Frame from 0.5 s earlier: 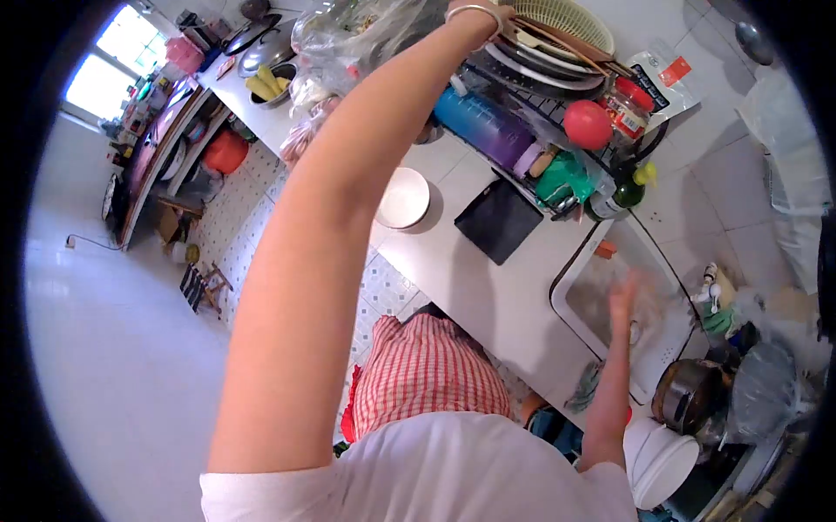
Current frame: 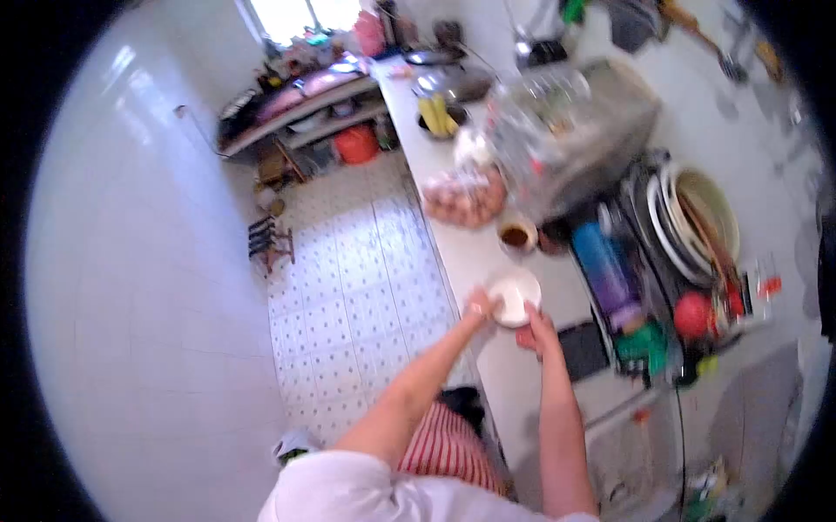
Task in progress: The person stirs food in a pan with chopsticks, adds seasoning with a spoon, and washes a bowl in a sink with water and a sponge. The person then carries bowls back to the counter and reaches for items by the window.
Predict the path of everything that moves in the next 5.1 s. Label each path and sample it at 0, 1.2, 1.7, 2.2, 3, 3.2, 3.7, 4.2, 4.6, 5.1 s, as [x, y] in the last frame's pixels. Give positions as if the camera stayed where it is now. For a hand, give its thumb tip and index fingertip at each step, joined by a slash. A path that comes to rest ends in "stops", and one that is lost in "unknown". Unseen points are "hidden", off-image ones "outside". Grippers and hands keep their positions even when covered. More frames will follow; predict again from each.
white bowl with red pattern: [512, 296] [674, 510] [581, 346] [358, 106] [278, 99] [280, 99] stops
left hand: [500, 297]/[481, 285] [658, 494]/[679, 505] [556, 347]/[567, 311] [351, 121]/[362, 118] [279, 101]/[281, 103] [280, 100]/[283, 101] [276, 91]/[281, 95] [316, 104]/[320, 107] [349, 119]/[350, 122] [348, 93]/[356, 102]
right hand: [527, 306]/[526, 314] [674, 493]/[686, 485] [611, 360]/[618, 360] [410, 123]/[406, 117] [345, 109]/[346, 111] [352, 115]/[353, 116] [363, 120]/[364, 122] [366, 118]/[368, 120] [364, 116]/[367, 118] [359, 101]/[365, 103]

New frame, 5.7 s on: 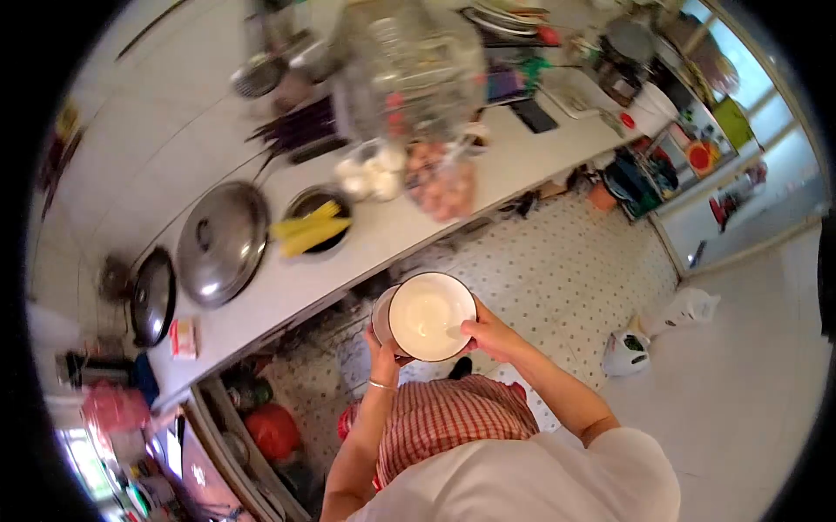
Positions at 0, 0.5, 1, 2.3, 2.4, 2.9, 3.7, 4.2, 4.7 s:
pink enamel bowl: [432, 316] [623, 122] [628, 47] [540, 227] [509, 281] outside outside outside outside
blue enamel bowl: [388, 318] [572, 122] [605, 51] [546, 272] [513, 329] outside hidden hidden hidden
left hand: [397, 333]/[379, 316] [569, 131]/[550, 116] [595, 52]/[604, 44] [565, 271]/[535, 291] [534, 330]/[506, 346] outside outside outside outside
right hand: [460, 321]/[453, 288] [631, 137]/[636, 126] [639, 58]/[642, 44] [547, 205]/[523, 208] [513, 262]/[489, 269] outside outside unknown

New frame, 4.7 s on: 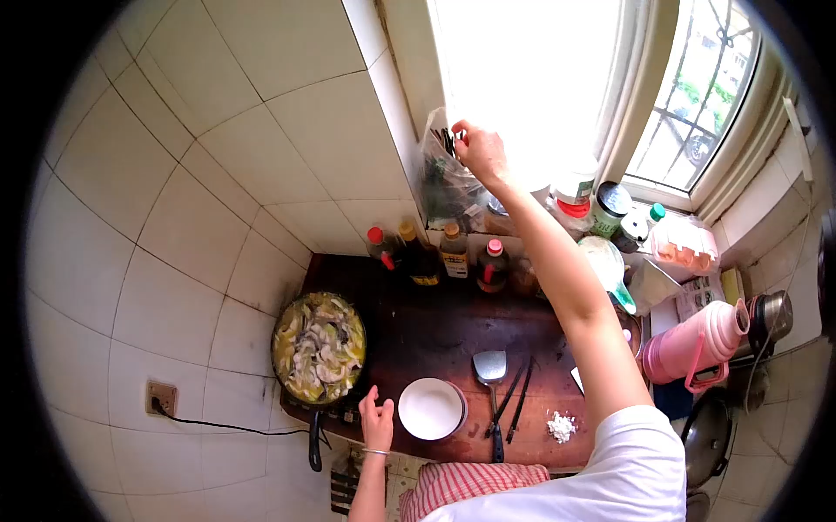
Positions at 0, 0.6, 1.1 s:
left hand: [388, 401]/[375, 386] [419, 378]/[414, 359] [416, 383]/[414, 365]
right hand: [459, 141]/[456, 132] [449, 138]/[448, 127] [457, 123]/[454, 123]

